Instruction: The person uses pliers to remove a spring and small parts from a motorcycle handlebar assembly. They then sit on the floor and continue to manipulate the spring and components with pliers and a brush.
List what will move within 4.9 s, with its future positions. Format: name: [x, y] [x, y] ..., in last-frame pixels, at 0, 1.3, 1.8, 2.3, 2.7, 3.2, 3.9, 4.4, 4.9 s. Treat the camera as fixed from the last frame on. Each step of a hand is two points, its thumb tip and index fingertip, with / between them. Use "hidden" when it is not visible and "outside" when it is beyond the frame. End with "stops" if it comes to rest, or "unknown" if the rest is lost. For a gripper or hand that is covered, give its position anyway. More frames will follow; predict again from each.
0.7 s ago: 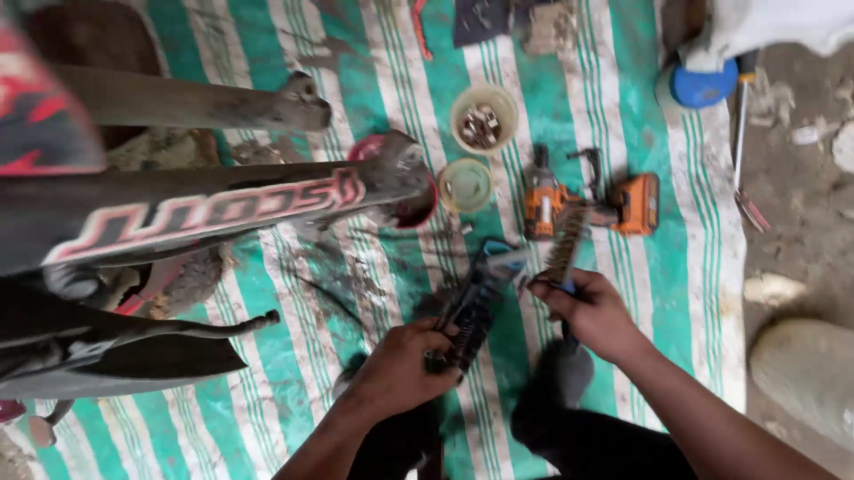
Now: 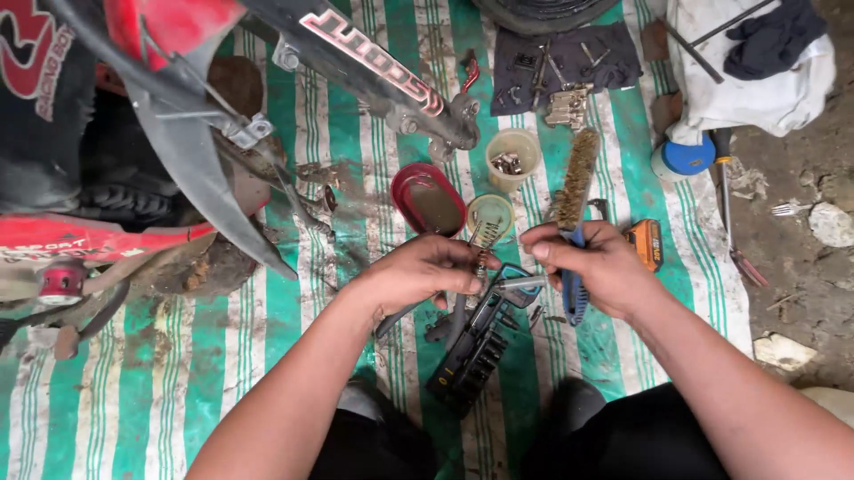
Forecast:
blue-handled wire brush: [572, 229] [580, 208] [605, 216] [608, 230] [602, 236] [626, 227] [635, 227] [663, 200] [674, 190]
metal shaft with coil spring: [531, 256] [494, 256] [509, 257] [512, 261] [516, 262] [536, 250] [545, 251] [573, 211] [589, 208]
small gray-handled wire brush: [447, 271] [432, 253] [439, 251] [446, 243] [452, 250] [437, 261] [436, 262] [428, 253] [459, 247]
small metal washer: hidden hidden hidden hidden [478, 276] [470, 270] [469, 282] [461, 264] hidden
left hand: [484, 288]/[483, 284] [460, 293]/[458, 270] [474, 279]/[475, 260] [494, 290]/[472, 257] [484, 283]/[480, 258] [482, 292]/[481, 258] [479, 306]/[480, 274] [466, 278]/[458, 256] [475, 241]/[477, 242]
right hand: [535, 253]/[529, 243] [535, 230]/[530, 226] [557, 238]/[547, 228] [563, 243]/[553, 236] [561, 243]/[549, 239] [586, 233]/[576, 226] [598, 236]/[585, 228] [613, 204]/[614, 200] [617, 198]/[620, 193]

